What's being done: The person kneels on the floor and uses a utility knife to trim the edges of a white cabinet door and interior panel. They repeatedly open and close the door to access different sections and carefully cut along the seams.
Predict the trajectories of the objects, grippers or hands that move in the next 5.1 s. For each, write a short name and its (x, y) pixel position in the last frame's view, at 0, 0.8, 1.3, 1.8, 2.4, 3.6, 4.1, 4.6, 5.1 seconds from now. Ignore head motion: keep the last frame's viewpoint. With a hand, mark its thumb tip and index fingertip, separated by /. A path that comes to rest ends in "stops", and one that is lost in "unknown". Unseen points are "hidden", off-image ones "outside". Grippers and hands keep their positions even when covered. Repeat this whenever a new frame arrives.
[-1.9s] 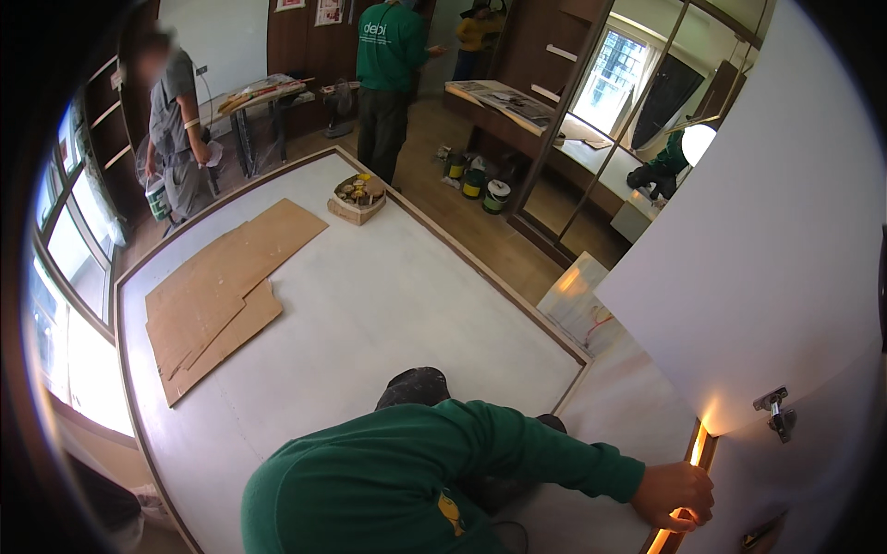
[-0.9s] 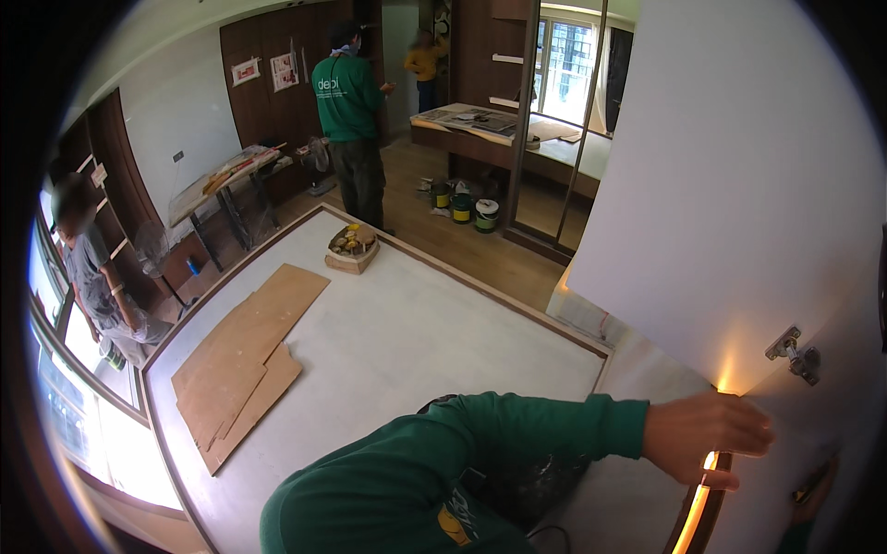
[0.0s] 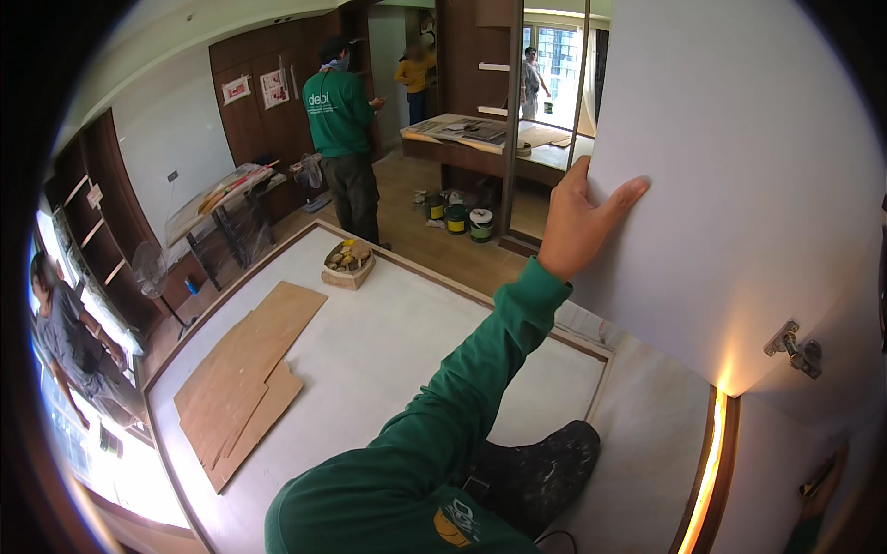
white cabinet door: (721, 194) (719, 204) (724, 210) (694, 223) (697, 244) (687, 264) (695, 270) (697, 268) (700, 262)
left hand: (643, 186)/(618, 169) (625, 202)/(619, 195) (618, 200)/(611, 198) (558, 178)/(559, 184) (545, 180)/(548, 179) (536, 186)/(533, 169) (555, 182)/(557, 182) (558, 180)/(557, 182) (560, 174)/(560, 174)
right hand: (841, 451)/(838, 441) (840, 451)/(840, 441) (841, 455)/(839, 445) (838, 460)/(832, 466) stops

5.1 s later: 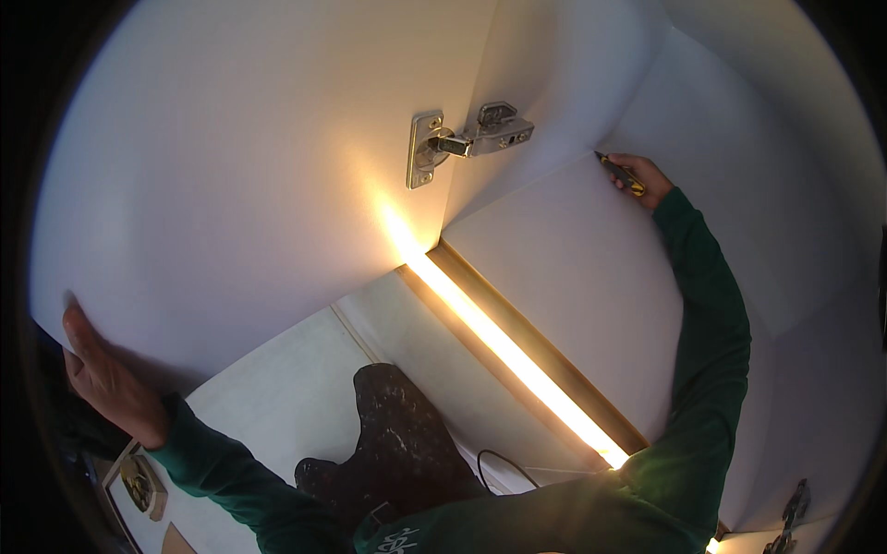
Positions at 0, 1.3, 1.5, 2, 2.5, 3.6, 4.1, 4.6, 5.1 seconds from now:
yellow and black utility knife: (621, 175) (596, 189) (594, 190) (591, 198) (582, 210) (614, 169) (616, 164) (615, 166) (607, 177)
white cabinet door: (256, 180) (256, 190) (254, 190) (238, 194) (224, 196) (240, 162) (242, 170) (246, 179) (239, 174)
left hand: (71, 314)/(84, 288) (94, 300)/(101, 273) (94, 297)/(103, 273) (89, 296)/(101, 272) (89, 292)/(101, 270) (69, 326)/(79, 300) (66, 339)/(76, 307) (69, 337)/(78, 305) (72, 320)/(87, 295)
right hand: (610, 155)/(607, 163) (583, 165)/(577, 168) (581, 167)/(574, 170) (574, 173)/(567, 177) (563, 186)/(556, 187) (605, 153)/(602, 157) (606, 148)/(604, 151) (602, 150)/(600, 154) (595, 159)/(589, 163)

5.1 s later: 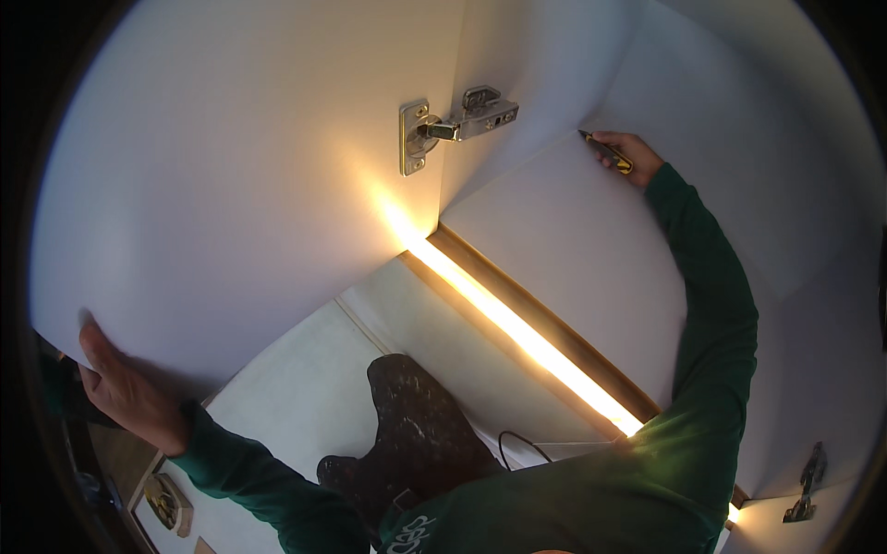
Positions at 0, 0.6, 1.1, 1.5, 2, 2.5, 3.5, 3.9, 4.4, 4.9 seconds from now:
yellow and black utility knife: (607, 152) (593, 167) (581, 186) (573, 197) (649, 237) (650, 245) (507, 174) stops
white cabinet door: (243, 173) (242, 185) (243, 190) (238, 197) (224, 172) (279, 255) stops
left hand: (86, 329)/(99, 305) (90, 324)/(99, 297) (92, 315)/(101, 287) (99, 304)/(106, 283) (99, 305)/(91, 298) (456, 277)/(458, 243) (477, 309)/(452, 264) (487, 321)/(462, 270) (496, 324)/(469, 271) (499, 330)/(472, 271)
right hand: (594, 134)/(588, 139) (577, 147)/(570, 152) (563, 164)/(555, 166) (552, 172)/(544, 174) (632, 202)/(605, 196) (633, 212)/(602, 200) (488, 189)/(517, 171) (481, 190)/(516, 169) (486, 188)/(517, 164) (492, 187)/(518, 163)

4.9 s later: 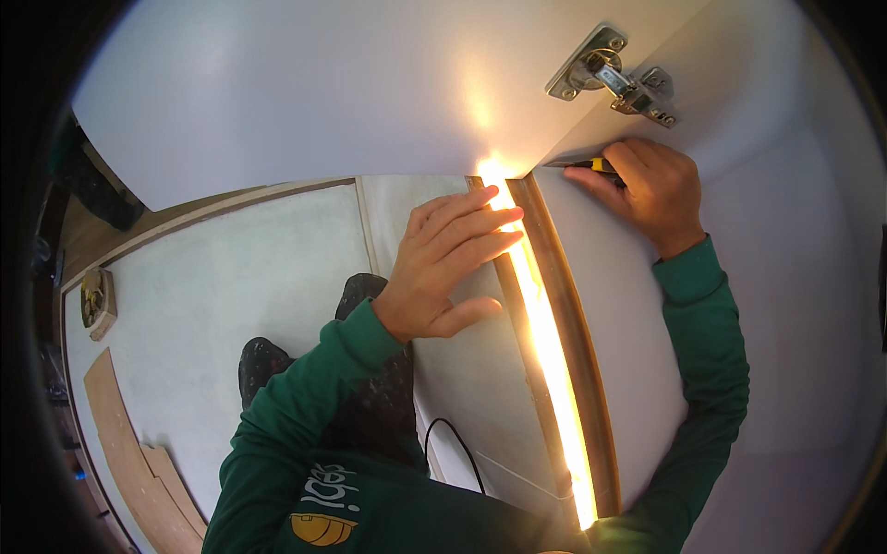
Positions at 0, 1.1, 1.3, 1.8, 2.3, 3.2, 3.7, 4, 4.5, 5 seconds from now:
yellow and black utility knife: (593, 165) (595, 165) (598, 167) (597, 167) (579, 167) (578, 159) (591, 161) (594, 161) (601, 165) (619, 167)
left hand: (504, 307)/(513, 234) (492, 303)/(498, 214) (493, 296)/(498, 219) (480, 281)/(482, 211) (477, 282)/(481, 213) (476, 282)/(480, 211) (466, 282)/(474, 207) (466, 276)/(471, 205) (459, 276)/(466, 208) (450, 283)/(455, 202)
right hand: (577, 171)/(615, 166) (581, 169)/(623, 174) (582, 171)/(624, 174) (585, 172)/(621, 171) (561, 173)/(605, 176) (562, 161)/(607, 165) (578, 165)/(615, 164) (582, 165)/(617, 163) (588, 171)/(620, 168) (606, 173)/(632, 165)

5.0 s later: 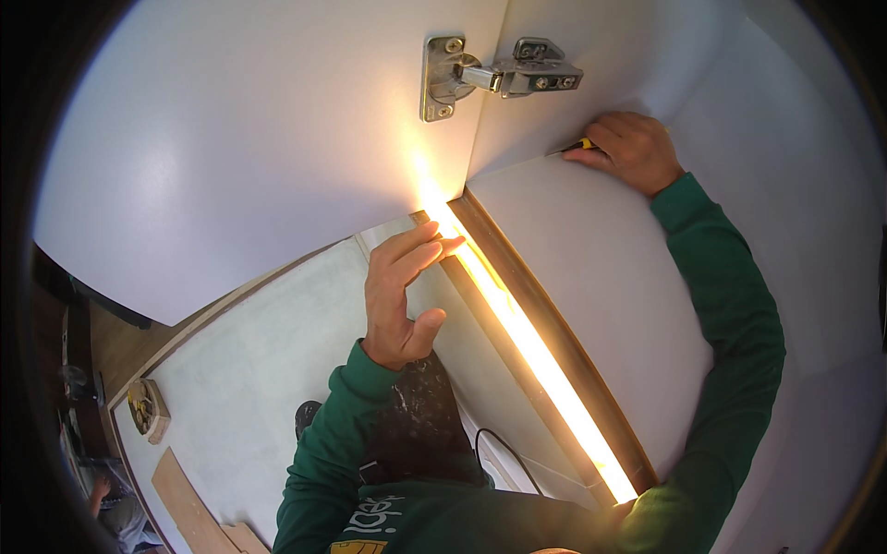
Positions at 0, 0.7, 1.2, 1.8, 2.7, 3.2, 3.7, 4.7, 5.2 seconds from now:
yellow and black utility knife: (582, 144) (590, 142) (630, 143) (684, 157) (665, 152) (663, 149) (663, 149) (658, 154) (655, 155)
left hand: (443, 319)/(428, 242) (429, 321)/(417, 250) (426, 290)/(417, 239) (429, 271)/(422, 224) (420, 282)/(416, 232) (420, 282)/(416, 231) (417, 283)/(415, 232) (417, 281)/(415, 233) (426, 276)/(423, 227)
right hand: (572, 155)/(594, 138) (580, 152)/(602, 138) (615, 147)/(631, 138) (664, 132)/(670, 139) (653, 129)/(651, 140) (650, 127)/(649, 137) (648, 128)/(647, 138) (642, 129)/(638, 139) (638, 128)/(633, 137)

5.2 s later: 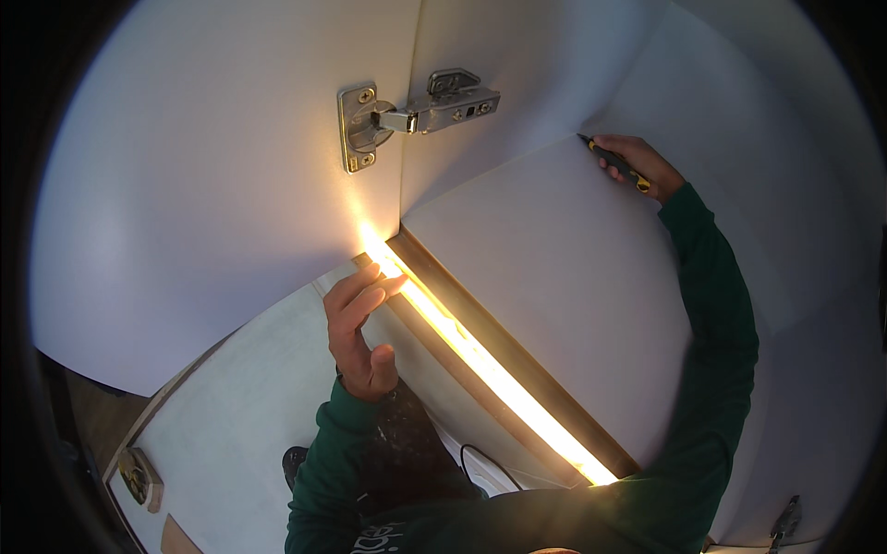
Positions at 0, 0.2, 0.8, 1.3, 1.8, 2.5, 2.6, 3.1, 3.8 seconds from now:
yellow and black utility knife: (615, 162) (619, 158) (626, 164) (627, 169) (634, 188) (675, 224) (682, 227) (725, 170) (648, 131)
right hand: (595, 136)/(589, 146) (598, 133)/(592, 142) (603, 132)/(593, 145) (601, 129)/(588, 142) (609, 149)/(594, 160) (663, 180)/(634, 183) (675, 183)/(646, 184) (725, 185)/(704, 160) (726, 247)/(711, 247)

